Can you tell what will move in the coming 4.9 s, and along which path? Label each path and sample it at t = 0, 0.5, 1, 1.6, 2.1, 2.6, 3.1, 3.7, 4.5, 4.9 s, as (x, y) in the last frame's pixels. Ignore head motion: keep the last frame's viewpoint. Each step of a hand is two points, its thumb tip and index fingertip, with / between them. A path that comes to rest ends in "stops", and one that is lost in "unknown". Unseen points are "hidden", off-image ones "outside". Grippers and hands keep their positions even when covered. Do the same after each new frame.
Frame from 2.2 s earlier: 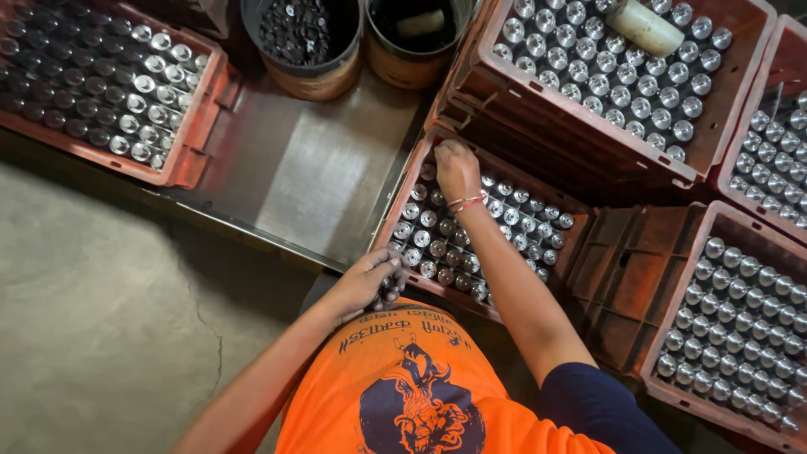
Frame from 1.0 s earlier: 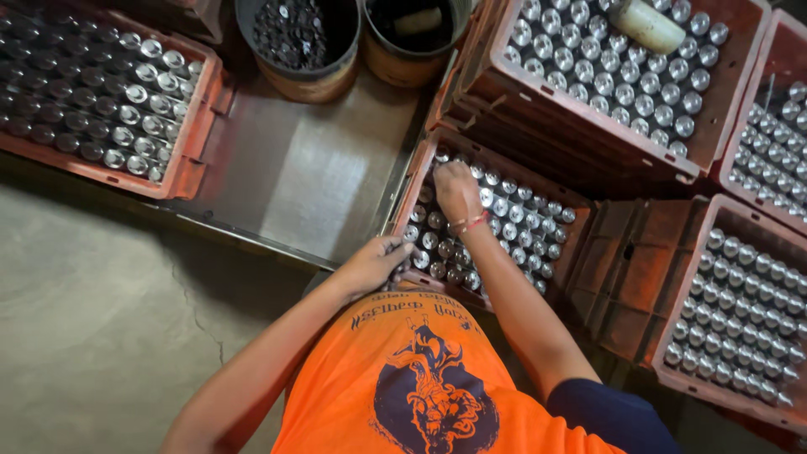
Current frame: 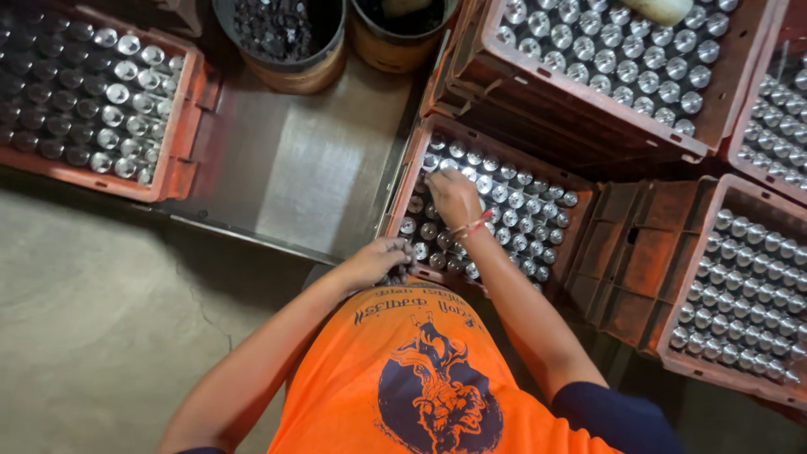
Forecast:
handful of small dark metal discs: (397, 272) (399, 274) (397, 262) (405, 292) (398, 290) (386, 281) (367, 276) (373, 274) (364, 285) (354, 273)
left hand: (410, 253)/(414, 262) (399, 276)/(408, 279) (400, 249)/(400, 247) (409, 266)/(409, 295) (401, 261)/(405, 281) (395, 248)/(401, 273) (376, 283)/(384, 287) (387, 281)/(384, 288) (381, 297)/(375, 292) (373, 282)/(366, 286)
right hand: (430, 183)/(432, 182) (432, 200)/(424, 187) (413, 250)/(412, 244) (420, 201)/(413, 193) (415, 235)/(412, 216) (403, 265)/(407, 253) (415, 230)/(416, 228) (391, 271)/(388, 259) (410, 253)/(414, 249) (405, 256)/(402, 255)

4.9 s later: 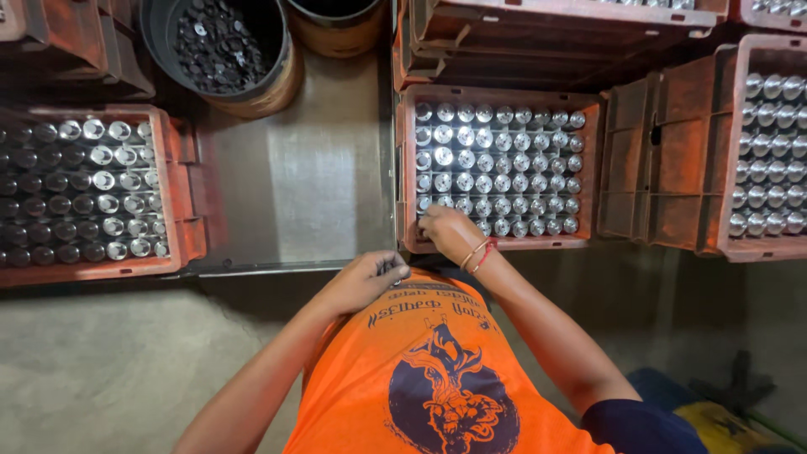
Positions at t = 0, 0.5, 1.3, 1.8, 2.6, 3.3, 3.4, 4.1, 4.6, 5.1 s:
handful of small dark metal discs: (387, 269) (402, 265) (420, 254) (411, 219) (409, 203) (409, 222) (409, 215) (418, 238) (406, 213) (420, 203)
left hand: (408, 271)/(403, 276) (415, 252)/(420, 259) (426, 247)/(436, 246) (415, 209)/(422, 205) (403, 175)/(416, 185) (414, 203)/(422, 215) (415, 194)/(422, 209) (423, 229)/(429, 225) (407, 203)/(405, 202) (420, 190)/(414, 187)
right hand: (428, 234)/(425, 234) (419, 225)/(419, 216) (425, 108)/(427, 104) (425, 164)/(426, 153) (436, 138)/(436, 132) (446, 153)/(430, 140) (440, 147)/(429, 138) (443, 154)/(445, 149) (442, 166)/(444, 161) (442, 187)/(434, 176)

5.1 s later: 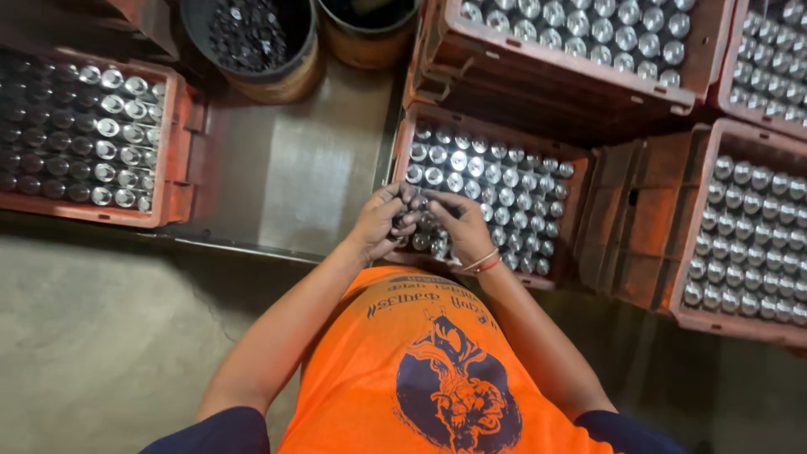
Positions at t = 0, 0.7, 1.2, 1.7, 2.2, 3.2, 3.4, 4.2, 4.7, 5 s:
handful of small dark metal discs: (406, 217) (380, 260) (385, 269) (392, 273) (384, 281) (401, 270) (404, 278) (415, 251) (403, 293) (395, 292)
left hand: (408, 205)/(404, 200) (390, 241)/(397, 239) (398, 250)/(409, 243) (406, 262)/(415, 261) (390, 282)/(397, 284) (414, 240)/(416, 254) (405, 266)/(417, 272) (420, 254)/(412, 225) (407, 285)/(420, 284) (398, 285)/(407, 280)
right hand: (430, 207)/(425, 195) (434, 206)/(434, 205) (424, 210)/(429, 205) (424, 246)/(427, 236) (426, 227)/(429, 229) (453, 188)/(459, 183) (458, 136)/(462, 132) (422, 246)/(424, 241) (426, 242)/(421, 234) (432, 255)/(418, 243)

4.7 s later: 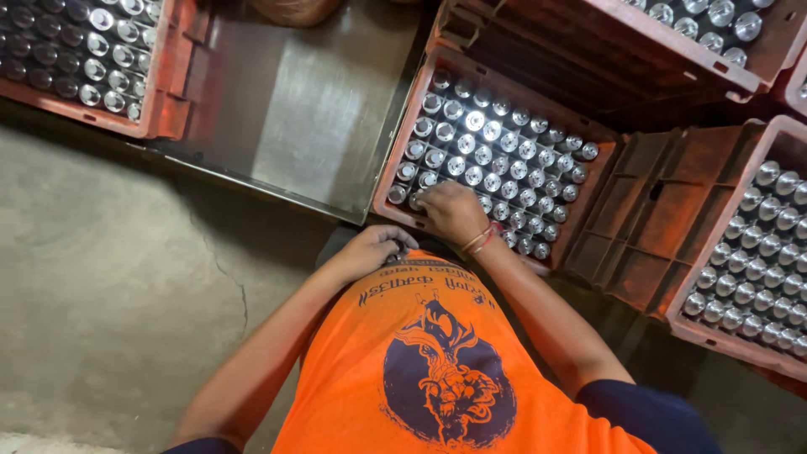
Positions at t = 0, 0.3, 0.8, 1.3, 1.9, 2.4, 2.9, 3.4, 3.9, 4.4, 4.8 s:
handful of small dark metal discs: (395, 253) (386, 251) (405, 212) (403, 233) (387, 226) (390, 221) (320, 46) outside (409, 218) (396, 204) (400, 195)
left hand: (400, 246)/(414, 248) (391, 245)/(401, 241) (413, 213)/(412, 206) (408, 213)/(413, 222) (397, 229)/(386, 219) (398, 223)/(386, 217) (343, 43)/(329, 35) outside (435, 195)/(432, 216) (414, 181)/(421, 197) (413, 168)/(416, 180)
right hand: (426, 206)/(422, 196) (430, 220)/(418, 205) (422, 208)/(424, 208) (456, 182)/(460, 179) (453, 194)/(451, 185) (457, 194)/(457, 185) (449, 194)/(446, 190) (444, 192)/(443, 190) (429, 215)/(439, 198) (466, 151)/(471, 148) (462, 176)/(457, 165)

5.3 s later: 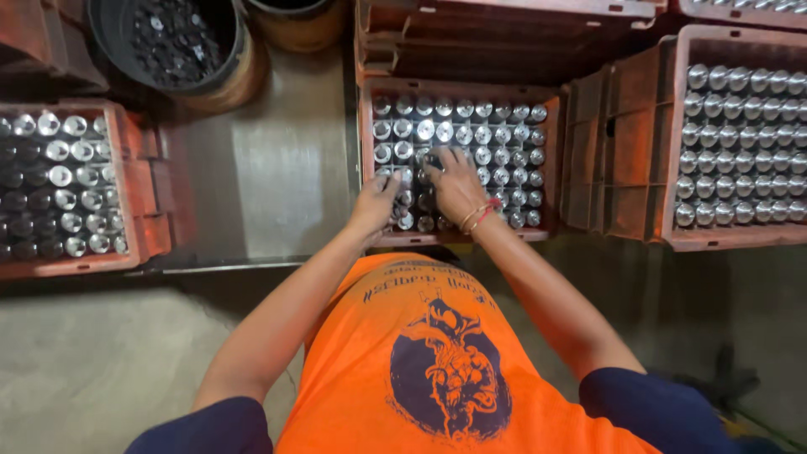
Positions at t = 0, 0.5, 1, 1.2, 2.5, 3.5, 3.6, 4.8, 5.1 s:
handful of small dark metal discs: (395, 209) (401, 219) (388, 218) (396, 197) (397, 241) (386, 207) (381, 213) (394, 176) (390, 182)
left hand: (400, 173)/(406, 187) (410, 191)/(412, 213) (392, 195)/(394, 196) (406, 188)/(408, 183) (404, 242)/(411, 245) (383, 187)/(391, 192) (383, 189)/(389, 196) (406, 179)/(398, 173) (408, 186)/(400, 180)
right hand: (436, 181)/(424, 166) (420, 209)/(426, 191) (431, 197)/(429, 186) (434, 200)/(426, 185) (421, 145)/(424, 142) (451, 111)/(454, 108) (448, 109)/(451, 107) (442, 118)/(437, 114) (444, 118)/(439, 113)

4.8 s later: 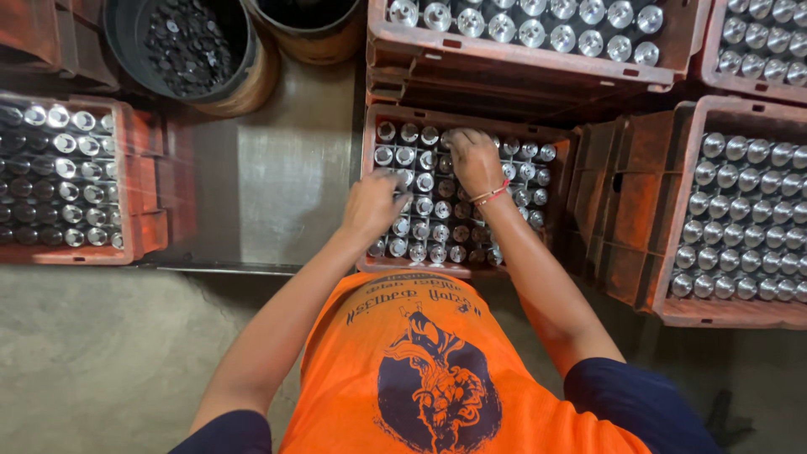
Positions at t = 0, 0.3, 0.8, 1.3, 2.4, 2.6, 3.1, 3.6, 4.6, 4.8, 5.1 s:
handful of small dark metal discs: (396, 195) (391, 201) (392, 196) (420, 195) (398, 203) (418, 217) (402, 220) (396, 214) (388, 235) (385, 233) (428, 238)
left hand: (408, 199)/(400, 193) (409, 208)/(401, 200) (410, 201)/(403, 193) (432, 198)/(429, 186) (417, 203)/(413, 196) (429, 215)/(421, 202) (410, 214)/(417, 209) (419, 218)/(413, 212) (388, 219)/(393, 217) (401, 223)/(400, 223) (429, 229)/(426, 217)
right hand: (452, 142)/(447, 137) (454, 141)/(450, 135) (458, 161)/(450, 139) (448, 196)/(446, 198) (450, 183)/(450, 169) (439, 208)/(435, 217) (446, 177)/(455, 177) (448, 210)/(445, 189) (444, 217)/(439, 205) (445, 217)/(438, 204) (437, 228)/(434, 225)

